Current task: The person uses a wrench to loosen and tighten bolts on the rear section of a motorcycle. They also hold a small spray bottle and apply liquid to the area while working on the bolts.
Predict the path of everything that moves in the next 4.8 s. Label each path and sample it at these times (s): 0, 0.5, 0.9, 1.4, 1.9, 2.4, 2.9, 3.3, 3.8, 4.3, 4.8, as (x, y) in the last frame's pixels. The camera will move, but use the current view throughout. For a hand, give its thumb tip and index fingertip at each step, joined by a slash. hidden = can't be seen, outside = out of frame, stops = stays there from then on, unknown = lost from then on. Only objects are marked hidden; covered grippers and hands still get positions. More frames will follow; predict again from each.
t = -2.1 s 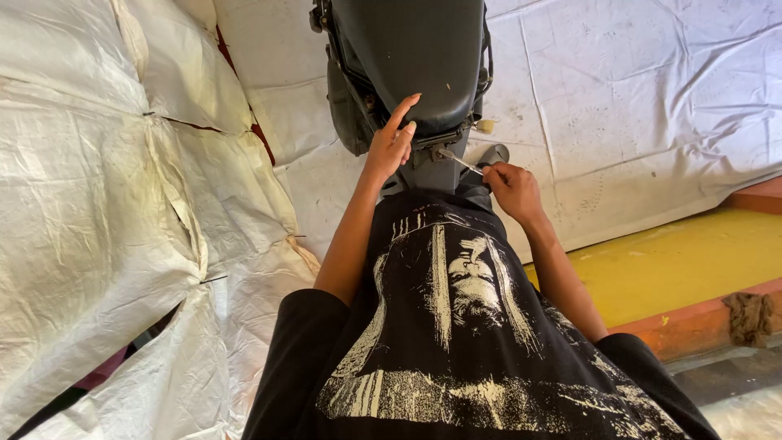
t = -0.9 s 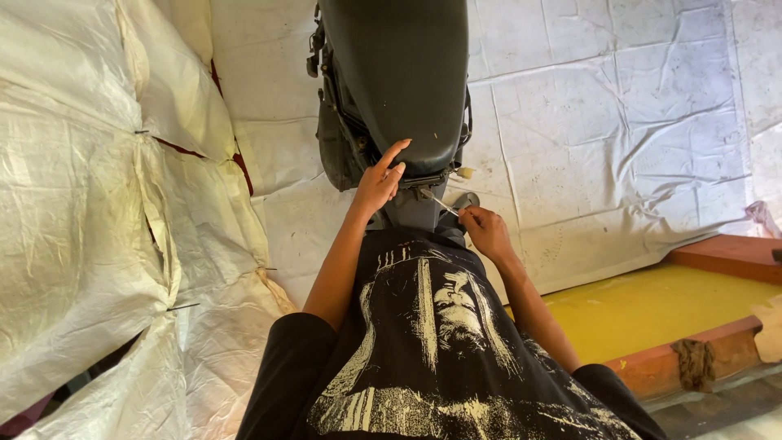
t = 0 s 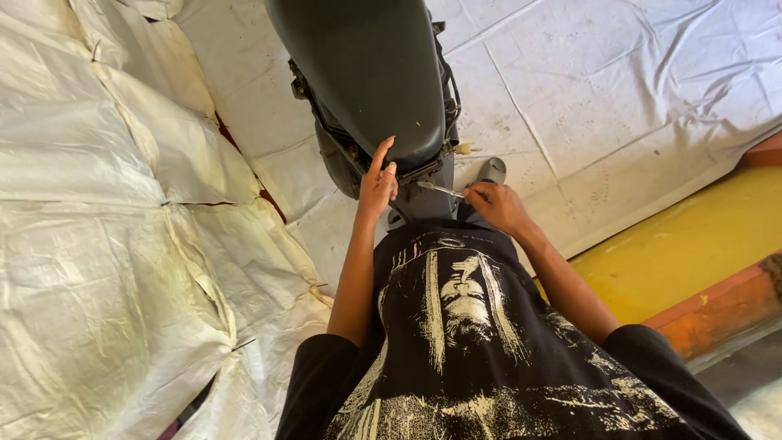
slim silver brush-like hand tool: (444, 191) (441, 179) (443, 173) (454, 186) (474, 185) (486, 172) (465, 133) (454, 121) (438, 122) (420, 119) (413, 95)
small clear spray bottle with gold nozzle: hidden hidden hidden hidden hidden hidden hidden hidden (392, 128) (354, 108) (344, 106)
left hand: (393, 166)/(392, 140) (393, 156)/(390, 131) (393, 158)/(388, 134) (390, 151)/(382, 130) (410, 147)/(426, 160) (407, 146)/(424, 159) (417, 153)/(427, 168) (410, 145)/(418, 163) (406, 108)/(411, 125) (365, 83)/(356, 95) (365, 100)/(355, 100)
right hand: (466, 194)/(469, 202) (464, 181)/(465, 189) (470, 170)/(474, 179) (476, 169)/(479, 176) (488, 168)/(494, 173) (500, 158)/(508, 165) (486, 128)/(494, 135) (470, 131)/(470, 135) (460, 125)/(458, 129) (440, 109)/(443, 116) (432, 80)/(436, 84)

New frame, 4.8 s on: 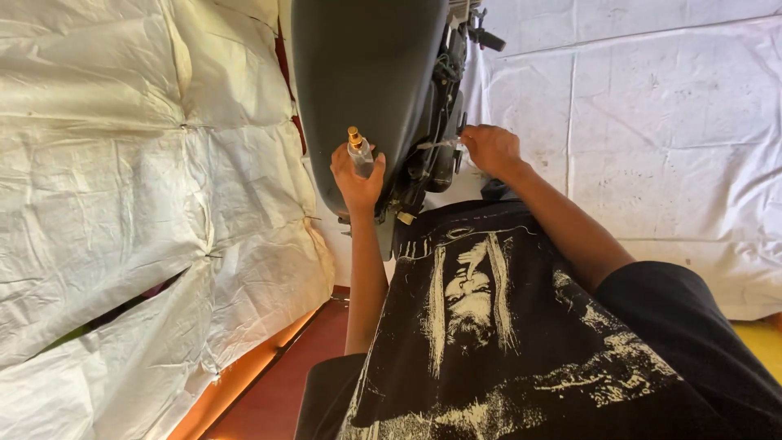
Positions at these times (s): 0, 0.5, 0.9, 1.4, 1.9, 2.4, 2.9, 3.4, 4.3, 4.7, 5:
slim silver brush-like hand tool: (441, 143) (424, 153) (428, 153) (438, 143) (444, 129) (437, 149) (442, 143) (439, 149) (432, 167) (440, 145) (449, 143)
small clear spray bottle with gold nozzle: (359, 149) (350, 145) (347, 142) (349, 139) (350, 138) (349, 138) (348, 138) (346, 137) (347, 135) (346, 139) (350, 141)
left hand: (383, 152)/(373, 147) (374, 142)/(360, 128) (372, 143)/(355, 130) (371, 142)/(364, 144) (371, 141)/(364, 144) (369, 141)/(360, 139) (367, 140)/(357, 136) (367, 141)/(356, 139) (367, 142)/(350, 132) (365, 143)/(356, 142) (367, 144)/(360, 146)
right hand: (465, 139)/(468, 142) (440, 141)/(443, 144) (448, 147)/(447, 147) (461, 140)/(457, 143) (467, 137)/(462, 141) (458, 151)/(456, 155) (464, 144)/(464, 151) (467, 149)/(468, 155) (451, 165)/(451, 170) (466, 146)/(466, 150) (476, 148)/(473, 151)

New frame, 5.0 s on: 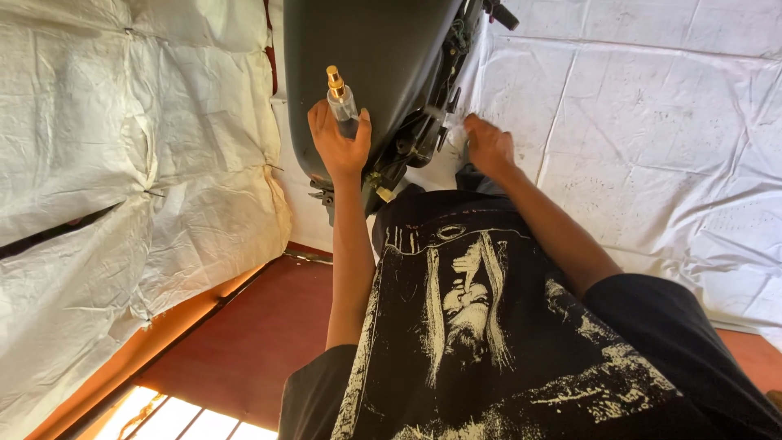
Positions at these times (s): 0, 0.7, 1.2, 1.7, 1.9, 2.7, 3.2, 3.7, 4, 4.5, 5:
slim silver brush-like hand tool: (445, 117) (445, 100) (431, 125) (438, 109) (434, 117) (445, 98) (439, 109) (446, 95) (448, 89) (450, 80) (448, 87)
left hand: (362, 109)/(353, 109) (366, 110)/(354, 107) (367, 111)/(356, 113) (369, 115)/(358, 115) (370, 112)/(359, 116) (370, 123)/(361, 121) (369, 120)/(362, 118) stops
right hand: (471, 128)/(468, 131) (455, 126)/(448, 129) (448, 143)/(444, 145) (454, 131)/(447, 132) (453, 137)/(443, 139) (448, 123)/(441, 124) (445, 132)/(437, 135) (454, 120)/(445, 123) (452, 111)/(442, 115) (455, 100)/(445, 106) (453, 109)/(443, 115)

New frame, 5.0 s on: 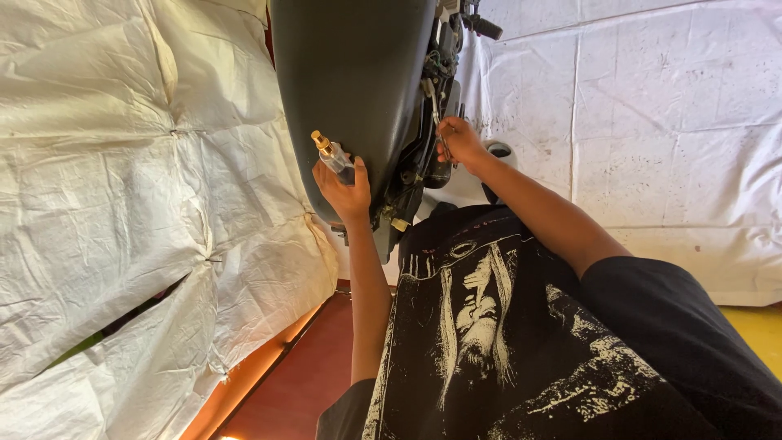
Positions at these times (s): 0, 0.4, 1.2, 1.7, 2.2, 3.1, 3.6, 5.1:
slim silver brush-like hand tool: (435, 105) (433, 106) (428, 113) (434, 123) (429, 117) (444, 100) (446, 101) (449, 130)
right hand: (445, 124)/(437, 131) (443, 125)/(435, 134) (439, 135)/(431, 141) (443, 146)/(435, 151) (435, 138)/(430, 145) (463, 118)/(460, 125) (464, 119)/(460, 128) (476, 139)/(471, 145)

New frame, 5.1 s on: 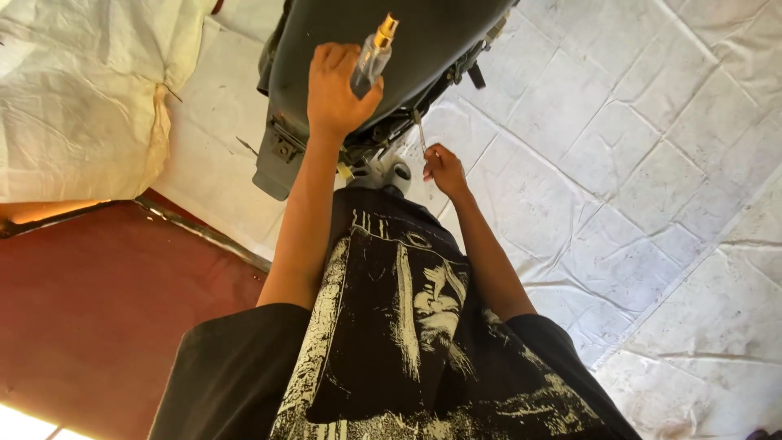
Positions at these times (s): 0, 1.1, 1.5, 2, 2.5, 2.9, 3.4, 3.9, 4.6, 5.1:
slim silver brush-like hand tool: (420, 132) (404, 124) (402, 128) (414, 125) (401, 126) (413, 126) (398, 130) (411, 130) (397, 131) (406, 129)
small clear spray bottle with gold nozzle: (374, 56) (383, 49) (387, 46) (382, 51) (379, 46) (379, 47) (383, 47) (381, 49) stops
left hand: (377, 78)/(366, 62) (393, 74)/(389, 49) (391, 71)/(380, 47) (388, 74)/(379, 48) (385, 72)/(377, 50) (384, 73)/(377, 58) (390, 72)/(385, 48) (395, 77)/(385, 58) (397, 83)/(380, 70) (395, 82)/(380, 71)
right hand: (434, 156)/(425, 158) (412, 152)/(405, 155) (410, 155)/(405, 156) (420, 146)/(416, 152) (405, 149)/(403, 156) (418, 150)/(411, 152) (410, 148)/(404, 156) (418, 148)/(417, 151) (405, 147)/(403, 154) (411, 149)/(404, 157)

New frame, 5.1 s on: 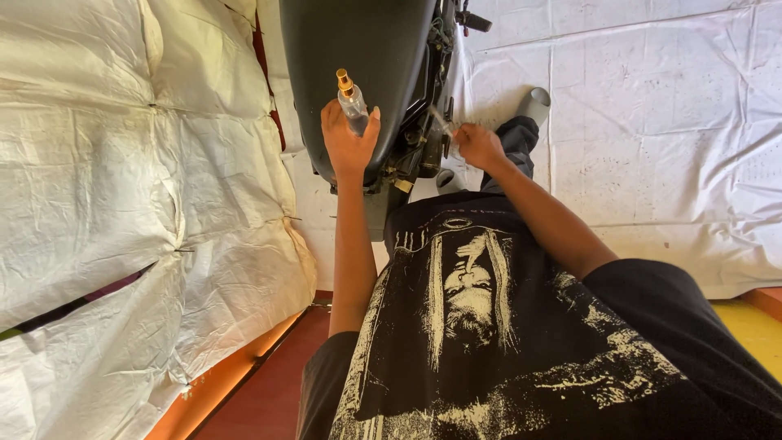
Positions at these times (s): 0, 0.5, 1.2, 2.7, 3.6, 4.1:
small clear spray bottle with gold nozzle: (352, 103) (351, 102) (351, 102) (353, 107) (331, 129) (328, 131)
left hand: (379, 110)/(364, 113) (377, 108)/(363, 110) (377, 110)/(365, 114) (382, 108)/(373, 104) (356, 126)/(343, 107) (352, 125)/(331, 112)
right hand: (457, 134)/(458, 144) (451, 146)/(451, 156) (455, 143)/(450, 157) (448, 127)/(441, 140) (471, 133)/(465, 143) (461, 139)/(457, 141)

